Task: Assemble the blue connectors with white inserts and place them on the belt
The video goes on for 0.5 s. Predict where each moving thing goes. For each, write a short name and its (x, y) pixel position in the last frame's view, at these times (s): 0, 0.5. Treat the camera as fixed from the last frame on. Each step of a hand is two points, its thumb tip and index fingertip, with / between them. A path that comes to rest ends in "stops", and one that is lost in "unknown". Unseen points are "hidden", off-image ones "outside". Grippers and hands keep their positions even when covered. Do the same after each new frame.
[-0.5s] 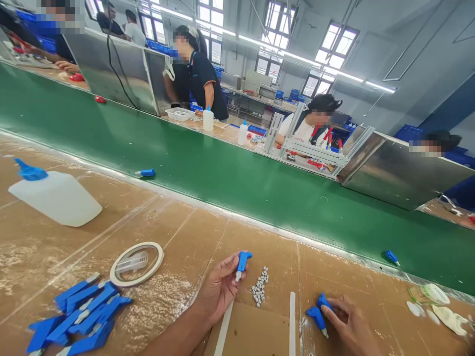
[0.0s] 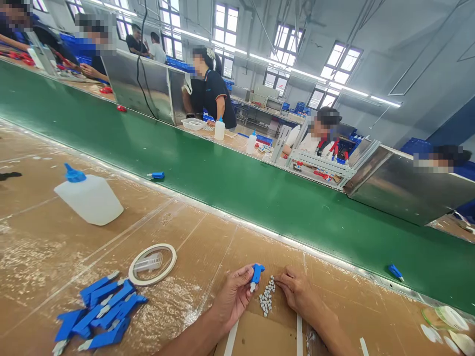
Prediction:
blue connector with white tip: (325, 324) (320, 334)

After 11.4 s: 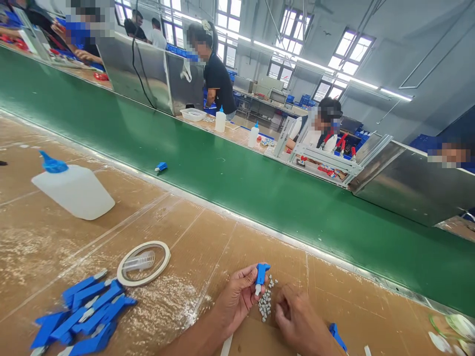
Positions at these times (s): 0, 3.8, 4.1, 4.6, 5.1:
blue connector with white tip: (261, 275) (294, 314) (294, 317) (307, 330) (288, 219)
left hand: (261, 269)/(266, 268) (282, 326)/(279, 310) (283, 328)/(280, 313) (284, 329)/(282, 314) (275, 214)/(277, 209)

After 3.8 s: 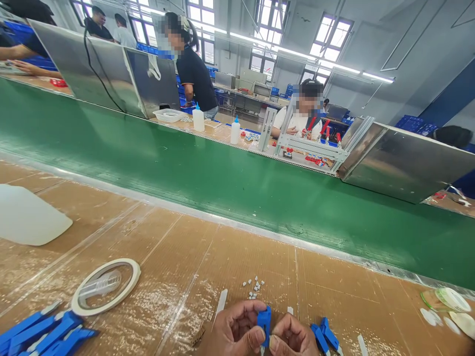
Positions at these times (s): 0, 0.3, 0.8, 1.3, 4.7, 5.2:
blue connector with white tip: (264, 323) (262, 328) (276, 343) (265, 214) (190, 195) (190, 195)
blue connector with white tip: (320, 338) (320, 338) (320, 338) (320, 338) outside (256, 351)
left hand: (262, 333)/(264, 312) (263, 335)/(265, 315) (264, 336)/(268, 316) (258, 210)/(261, 205) (269, 344)/outside (261, 330)/(259, 342)

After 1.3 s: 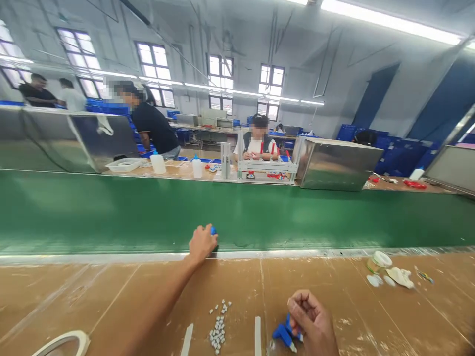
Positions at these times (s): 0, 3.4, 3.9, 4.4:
blue connector with white tip: (213, 231) (134, 233) stops
blue connector with white tip: (284, 336) outside outside (194, 329)
left hand: (219, 231)/(221, 226) (226, 345)/outside (220, 338)/(220, 350) (200, 313)/(205, 317)

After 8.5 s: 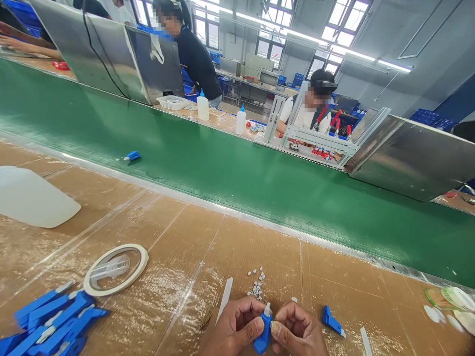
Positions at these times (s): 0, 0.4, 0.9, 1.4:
right hand: (273, 326)/(274, 331) (271, 328)/(272, 326) (271, 328)/(274, 334) (282, 322)/(277, 319)

